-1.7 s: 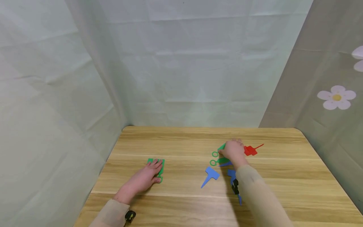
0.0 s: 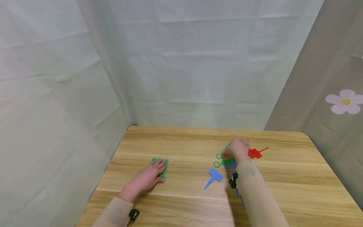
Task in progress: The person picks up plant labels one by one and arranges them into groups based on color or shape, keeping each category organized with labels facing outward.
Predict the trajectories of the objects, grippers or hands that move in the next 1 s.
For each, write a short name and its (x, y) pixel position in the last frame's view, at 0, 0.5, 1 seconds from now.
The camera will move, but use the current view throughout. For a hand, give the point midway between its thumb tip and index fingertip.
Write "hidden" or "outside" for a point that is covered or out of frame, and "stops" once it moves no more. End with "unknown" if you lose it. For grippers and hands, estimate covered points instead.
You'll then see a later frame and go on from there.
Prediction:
green ring-top plant label: (225, 150) (225, 150) (212, 147)
right hand: (223, 149) (227, 147) (214, 144)

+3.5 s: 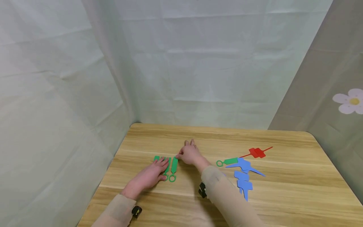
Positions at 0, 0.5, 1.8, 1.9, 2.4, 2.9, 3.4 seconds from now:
right hand: (171, 158) (171, 159) (171, 157) (172, 157) (172, 156) (172, 155) (179, 152)

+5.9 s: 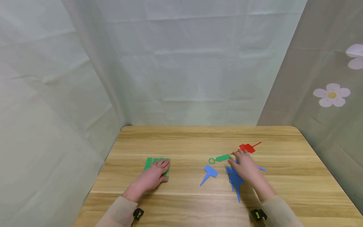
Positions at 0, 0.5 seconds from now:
blue T-shaped plant label: (238, 161) (246, 160)
blue T-shaped plant label: (260, 168) (251, 164)

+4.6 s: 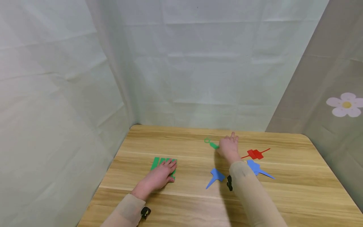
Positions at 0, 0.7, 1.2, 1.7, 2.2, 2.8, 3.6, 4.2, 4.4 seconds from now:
green ring-top plant label: (213, 145) (213, 146) (212, 148) (212, 150) (213, 148) (211, 145) (197, 158) (185, 170) (182, 169)
right hand: (214, 151) (215, 153) (215, 154) (215, 154) (215, 155) (214, 149) (198, 153) (183, 160) (179, 158)

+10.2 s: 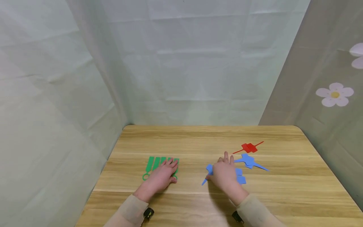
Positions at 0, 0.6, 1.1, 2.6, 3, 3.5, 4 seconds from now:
blue T-shaped plant label: (210, 172) (210, 171) (210, 170) (204, 163) (196, 165) (187, 164) (187, 165)
right hand: (206, 177) (205, 174) (206, 172) (201, 164) (194, 165) (186, 161) (183, 160)

